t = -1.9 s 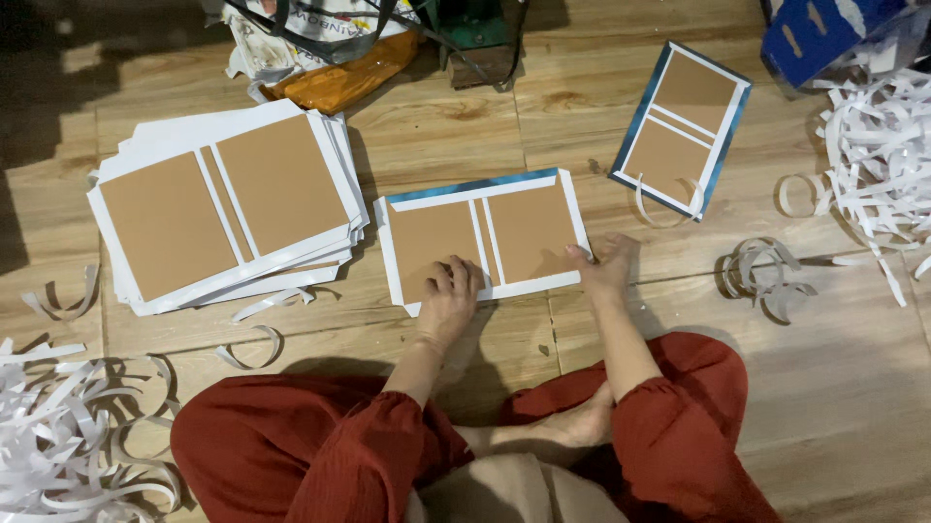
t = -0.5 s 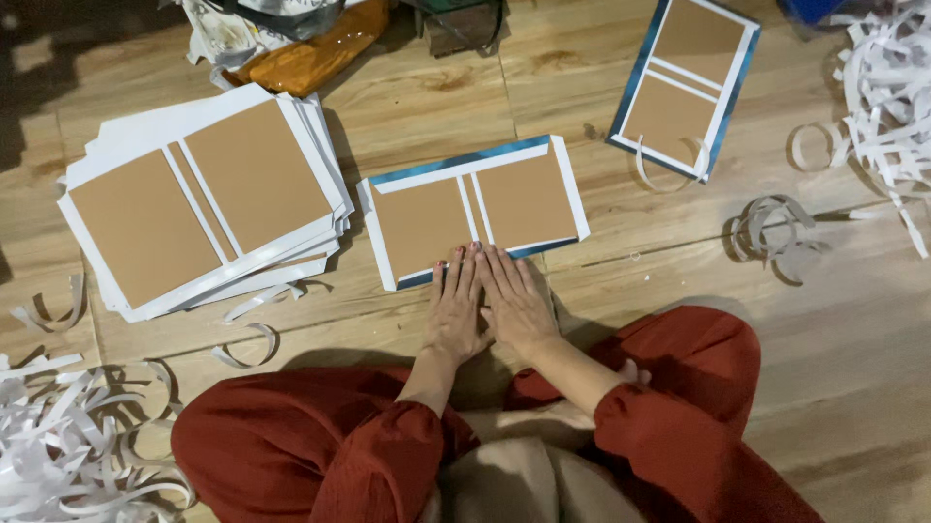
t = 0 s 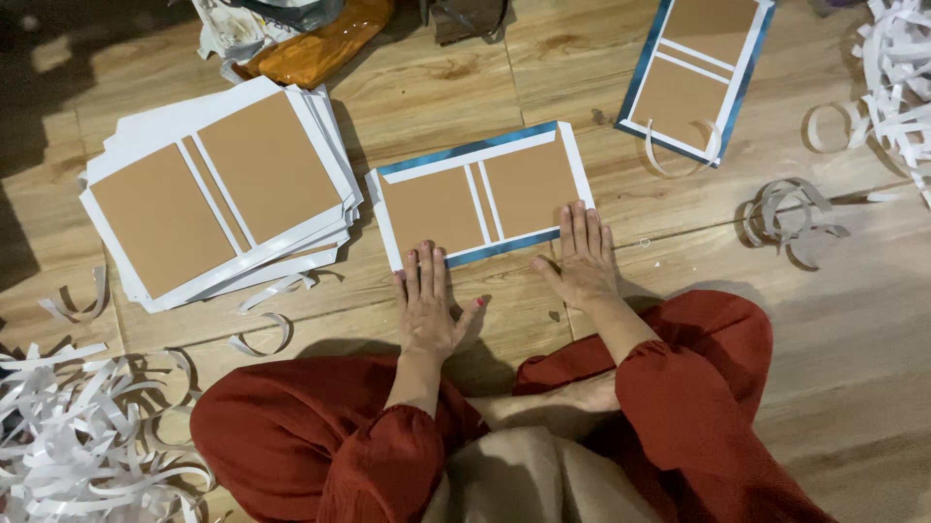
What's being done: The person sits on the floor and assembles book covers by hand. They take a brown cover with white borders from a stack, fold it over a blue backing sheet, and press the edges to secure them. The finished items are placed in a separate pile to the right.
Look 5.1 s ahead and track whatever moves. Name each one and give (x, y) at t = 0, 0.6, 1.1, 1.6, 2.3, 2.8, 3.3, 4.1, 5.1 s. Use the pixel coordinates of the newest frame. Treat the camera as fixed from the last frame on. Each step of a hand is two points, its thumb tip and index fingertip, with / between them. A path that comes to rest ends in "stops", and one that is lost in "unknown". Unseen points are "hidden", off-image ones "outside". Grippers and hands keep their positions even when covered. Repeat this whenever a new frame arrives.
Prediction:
brown book cover with white and blue borders: (483, 200) (483, 199) (482, 203) (511, 252) (484, 160) (488, 164) (488, 162) (474, 170) (452, 168)
left hand: (485, 303)/(439, 252) (497, 312)/(445, 253) (484, 307)/(422, 256) (479, 293)/(421, 240) (461, 272)/(439, 228) (478, 290)/(484, 247) (478, 293)/(484, 249) (483, 294)/(459, 251) (477, 263)/(459, 240)
right hand: (531, 262)/(565, 212) (501, 298)/(510, 239) (515, 187)/(523, 126) (546, 248)/(568, 205) (536, 190)/(535, 182) (506, 268)/(505, 268) (498, 267)/(499, 267) (545, 208)/(562, 217) (505, 249)/(505, 223)

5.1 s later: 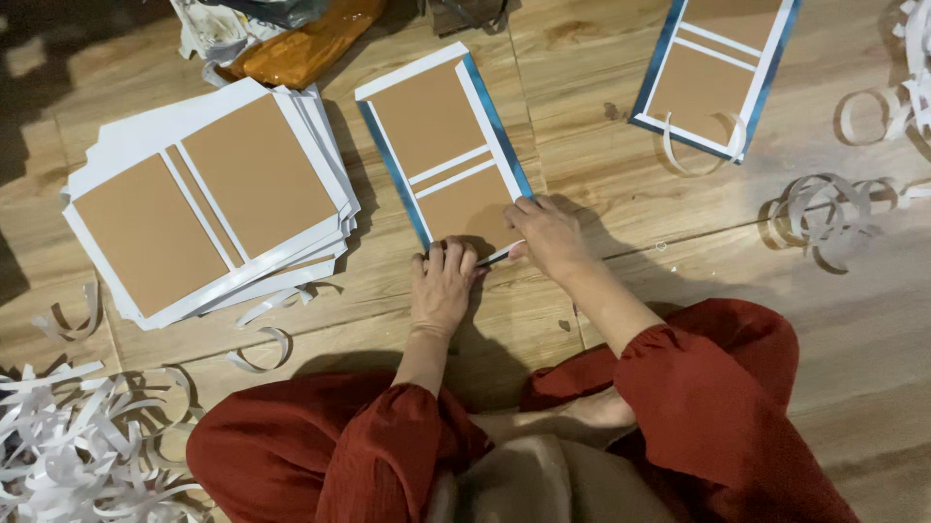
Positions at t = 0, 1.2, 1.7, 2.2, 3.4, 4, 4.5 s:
brown book cover with white and blue borders: (452, 171) (442, 166) (445, 168) (479, 177) (472, 156) (471, 158) (462, 166)
white tape backing strip: (535, 257) hidden hidden hidden hidden (582, 213) (848, 124)
left hand: (481, 272)/(461, 248) (530, 300)/(498, 241) (478, 280)/(421, 256) (435, 238)/(420, 215) (445, 268)/(447, 232) (443, 270)/(446, 232) (464, 289)/(440, 245)
right hand: (510, 256)/(510, 228) (503, 290)/(518, 218) (498, 271)/(520, 209) (554, 212)/(577, 150) (470, 274)/(472, 277) (614, 197)/(614, 187) (525, 221)/(554, 219)

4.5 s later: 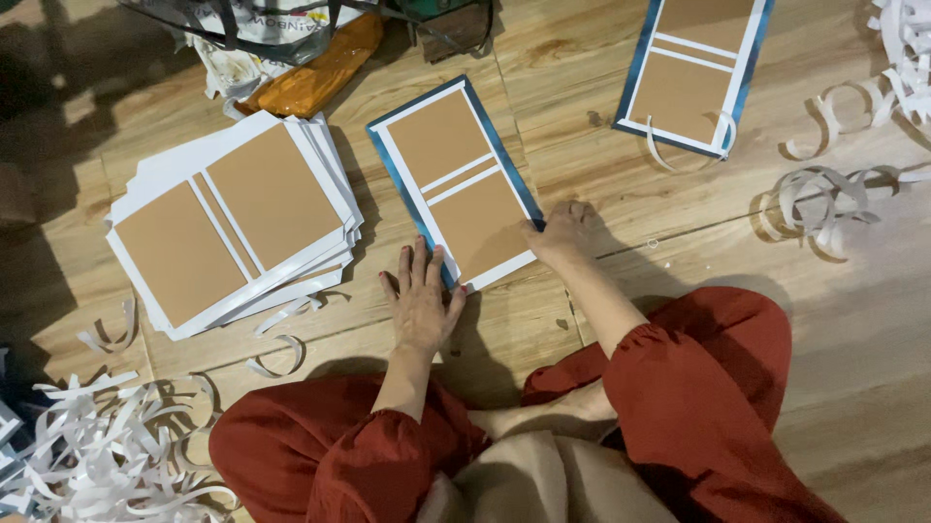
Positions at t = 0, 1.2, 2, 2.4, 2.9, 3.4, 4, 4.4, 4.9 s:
brown book cover with white and blue borders: (460, 179) (454, 184) (457, 190) (453, 184) (453, 181) (646, 39) (666, 35) stops
brown book cover with white and blue borders: (225, 225) (225, 225) (225, 225) (225, 225) (225, 225) (225, 225) (232, 227) (263, 251) (272, 251)
left hand: (466, 293)/(441, 252) (479, 277)/(462, 248) (473, 280)/(457, 238) (504, 327)/(467, 273) (491, 323)/(435, 280) (485, 303)/(440, 262) (354, 270)/(292, 224) (365, 264)/(356, 247) (379, 247)/(375, 244)
right hand: (523, 227)/(552, 225) (510, 272)/(503, 233) (495, 310)/(511, 248) (497, 306)/(512, 243) (508, 237)/(531, 218) (687, 144)/(678, 138) (778, 196)/(786, 193) (641, 197)/(647, 189) (488, 258)/(484, 258)

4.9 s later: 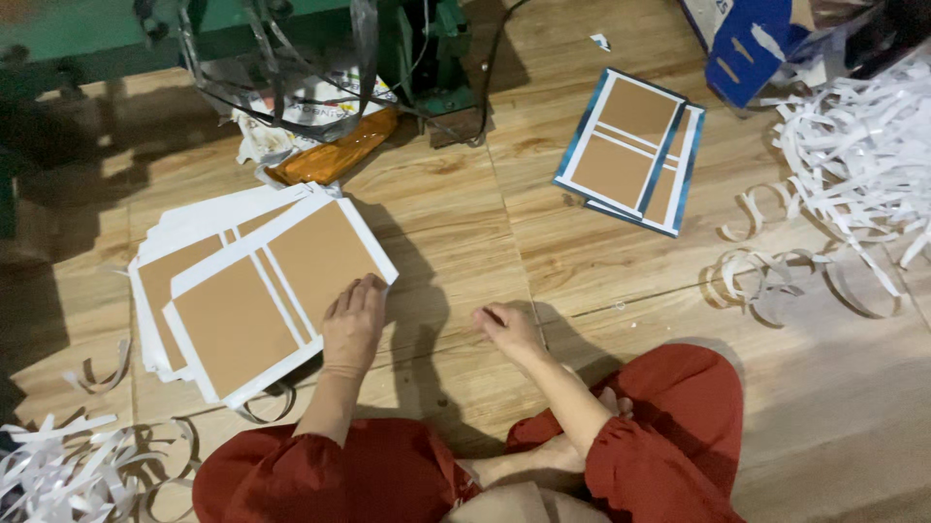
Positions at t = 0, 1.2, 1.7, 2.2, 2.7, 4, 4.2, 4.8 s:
brown book cover with white and blue borders: (284, 295) (472, 271) (475, 272) (474, 271) (471, 269) (475, 275) (470, 277) (473, 264)
left hand: (382, 296)/(378, 294) (434, 327)/(427, 290) (433, 330)/(428, 289) (434, 327)/(426, 289) (431, 334)/(437, 295) (466, 327)/(462, 301) (484, 340)/(474, 300) (503, 374)/(473, 311)
right hand: (478, 311)/(475, 313) (445, 360)/(446, 356) (443, 359)/(439, 352) (456, 350)/(445, 337) (683, 250)/(685, 255) (494, 333)/(493, 301) (487, 325)/(489, 301) (491, 359)/(494, 302)

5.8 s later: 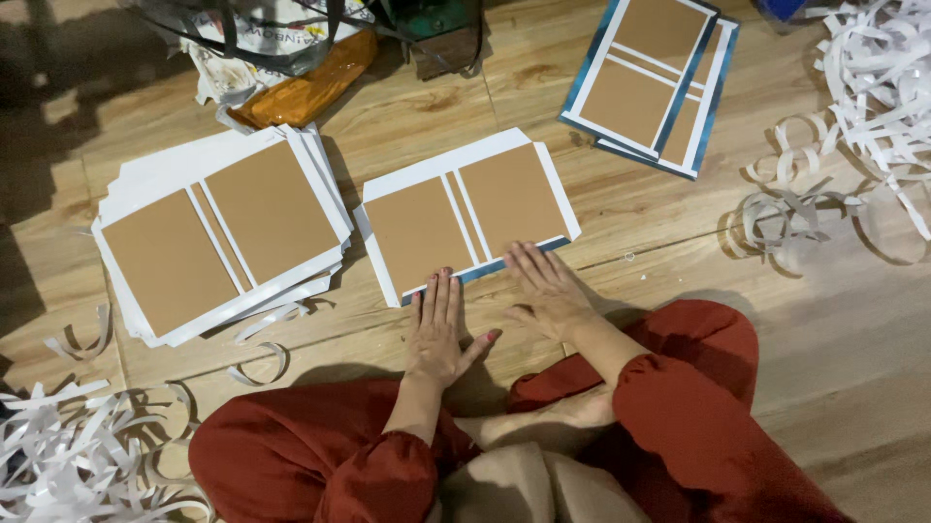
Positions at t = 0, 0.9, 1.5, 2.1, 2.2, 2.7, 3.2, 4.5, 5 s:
brown book cover with white and blue borders: (465, 218) (477, 256) (490, 189) (478, 210) (478, 209) (476, 211) (487, 219) (504, 228) (482, 168)
left hand: (498, 335)/(457, 277) (432, 312)/(406, 274) (391, 297)/(351, 255) (393, 298)/(410, 263) (392, 301)/(409, 265) (385, 302)/(397, 266) (416, 300)/(408, 270) (423, 304)/(417, 270) (456, 302)/(472, 266)
right hand: (503, 312)/(509, 252) (520, 270)/(529, 270) (525, 145)/(513, 114) (433, 298)/(432, 294) (433, 299)/(432, 299) (454, 288)/(451, 284) (441, 314)/(446, 316) (584, 200)/(594, 191) (533, 280)/(539, 282)

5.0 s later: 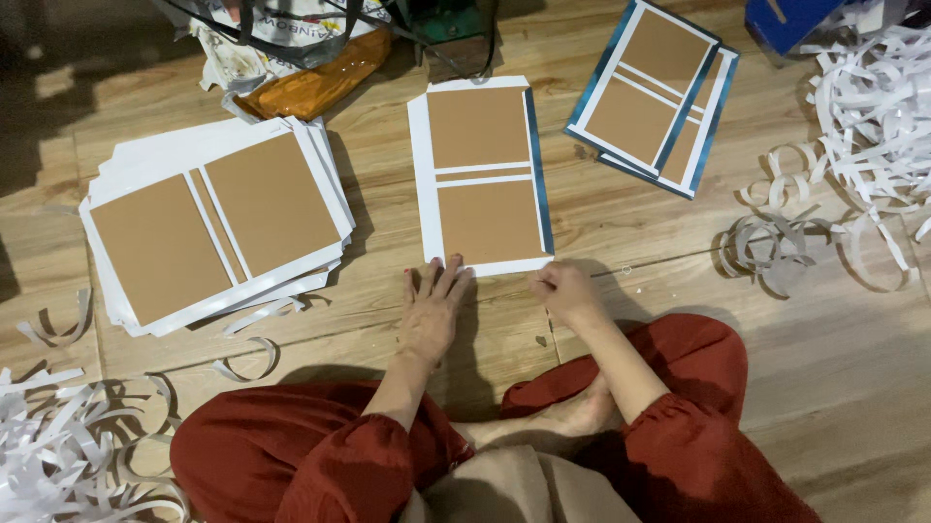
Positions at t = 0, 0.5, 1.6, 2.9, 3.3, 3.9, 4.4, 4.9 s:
brown book cover with white and blue borders: (483, 174) (482, 173) (483, 176) (464, 190) (488, 205) (564, 221) (491, 213) (491, 214)
left hand: (450, 307)/(467, 271) (416, 305)/(434, 265) (418, 305)/(434, 264) (455, 324)/(439, 286) (481, 331)/(463, 272) (482, 264)/(487, 260) (490, 304)/(490, 306) (485, 303)/(489, 309)
right hand: (527, 288)/(533, 291) (460, 281)/(459, 280) (459, 275)/(462, 270) (533, 243)/(541, 239) (569, 246)/(573, 225) (610, 124)/(585, 121) (508, 311)/(509, 310) (500, 325)/(500, 325)

